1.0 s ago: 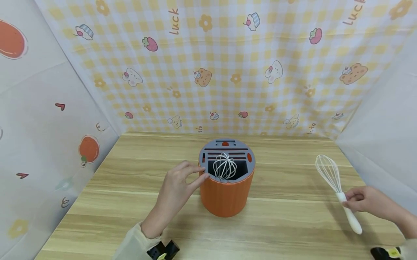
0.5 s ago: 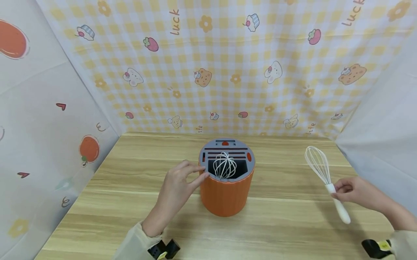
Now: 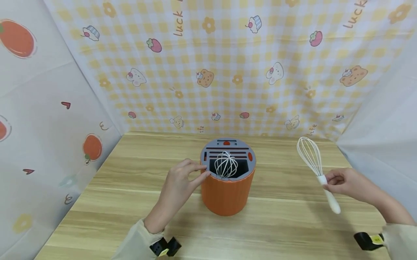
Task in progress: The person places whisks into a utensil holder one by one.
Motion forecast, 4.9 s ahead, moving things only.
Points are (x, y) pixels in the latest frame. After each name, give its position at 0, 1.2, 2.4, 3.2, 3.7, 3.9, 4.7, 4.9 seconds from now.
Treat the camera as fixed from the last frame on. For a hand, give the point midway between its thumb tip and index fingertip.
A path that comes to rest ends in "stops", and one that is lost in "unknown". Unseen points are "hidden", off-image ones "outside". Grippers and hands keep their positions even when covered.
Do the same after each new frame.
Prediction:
white whisk: (320, 174) (295, 149) (260, 126) (241, 125) (242, 134) (246, 137) (242, 153) (241, 155)
right hand: (322, 186) (296, 162) (260, 141) (241, 143) (240, 149) (240, 151) (240, 157) (240, 155)

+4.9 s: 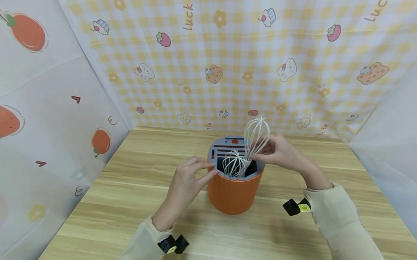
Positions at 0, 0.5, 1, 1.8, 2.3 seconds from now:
white whisk: (250, 154) (248, 159) (249, 160) (249, 166) (247, 168)
right hand: (249, 155) (251, 155) (255, 154) (259, 162) (257, 164)

